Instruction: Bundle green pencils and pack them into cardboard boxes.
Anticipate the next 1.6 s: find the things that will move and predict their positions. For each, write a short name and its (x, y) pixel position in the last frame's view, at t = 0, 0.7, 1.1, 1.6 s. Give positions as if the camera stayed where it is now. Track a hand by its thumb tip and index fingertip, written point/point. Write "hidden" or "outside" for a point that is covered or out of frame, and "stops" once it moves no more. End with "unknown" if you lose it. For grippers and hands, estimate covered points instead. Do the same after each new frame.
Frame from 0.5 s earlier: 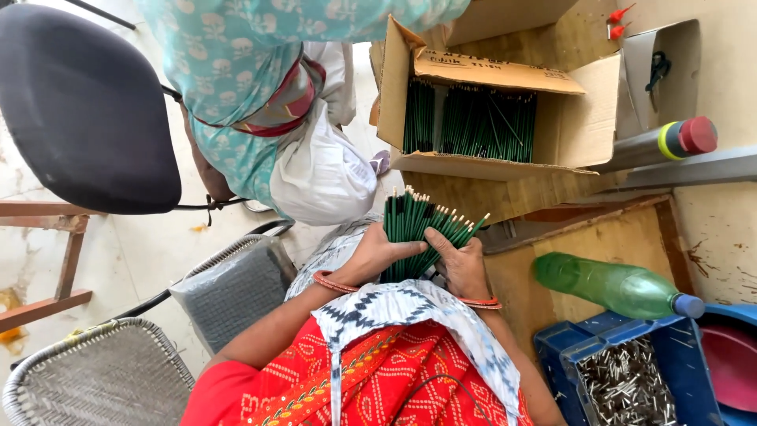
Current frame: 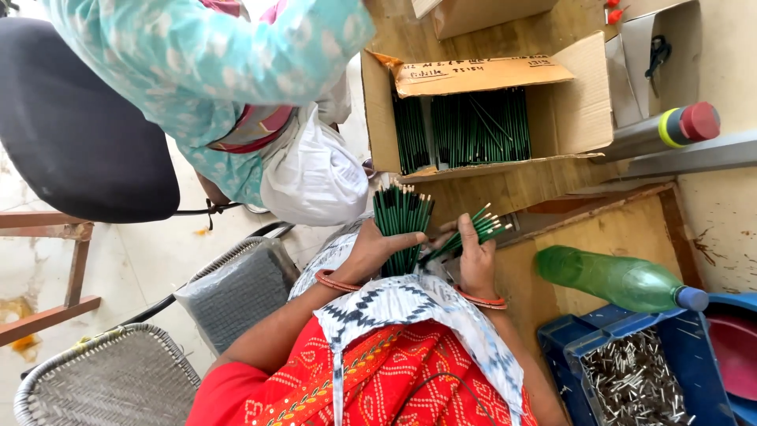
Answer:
large bundle of green pencils: (401, 226) (394, 208) (394, 205) (405, 204)
small bunch of green pencils: (466, 237) (425, 265) (489, 208) (454, 207)
left hand: (418, 239)/(418, 232) (414, 219)/(414, 214) (413, 220)/(413, 215) (420, 225)/(421, 213)
right hand: (465, 217)/(444, 229) (429, 255)/(412, 240) (471, 219)/(472, 201) (433, 211)/(428, 208)

